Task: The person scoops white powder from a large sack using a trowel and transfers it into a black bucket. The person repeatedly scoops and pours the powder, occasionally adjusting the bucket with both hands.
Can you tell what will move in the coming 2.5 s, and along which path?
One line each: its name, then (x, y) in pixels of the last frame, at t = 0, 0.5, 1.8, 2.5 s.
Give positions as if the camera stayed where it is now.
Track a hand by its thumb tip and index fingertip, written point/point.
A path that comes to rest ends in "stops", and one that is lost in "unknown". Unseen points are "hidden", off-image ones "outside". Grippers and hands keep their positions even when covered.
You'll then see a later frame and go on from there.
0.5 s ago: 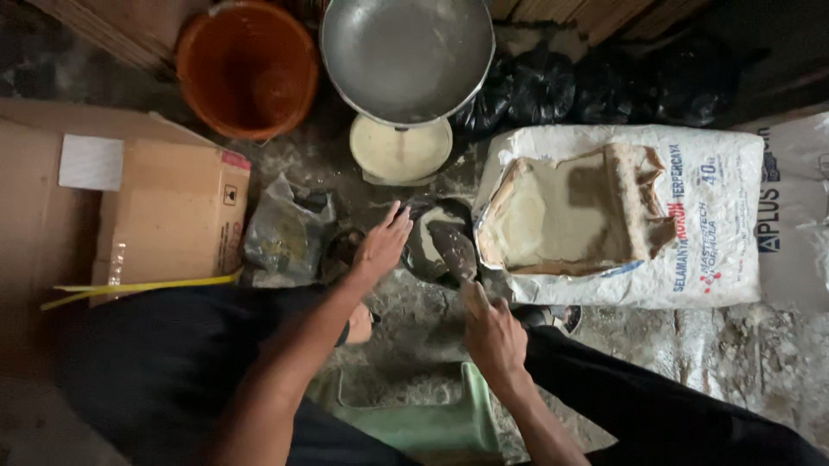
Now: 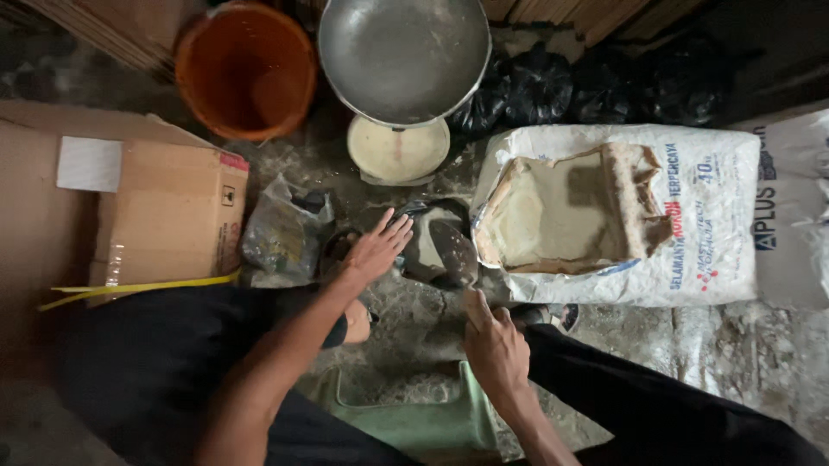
metal trowel with wooden handle: (460, 264) (570, 267) (572, 246) (478, 276)
left hand: (398, 257)/(412, 233) (458, 230)/(470, 200) (488, 237)/(500, 208) (406, 238)/(412, 206)
right hand: (474, 327)/(471, 292) (570, 343)/(585, 314) (571, 294)/(584, 282) (507, 344)/(510, 313)

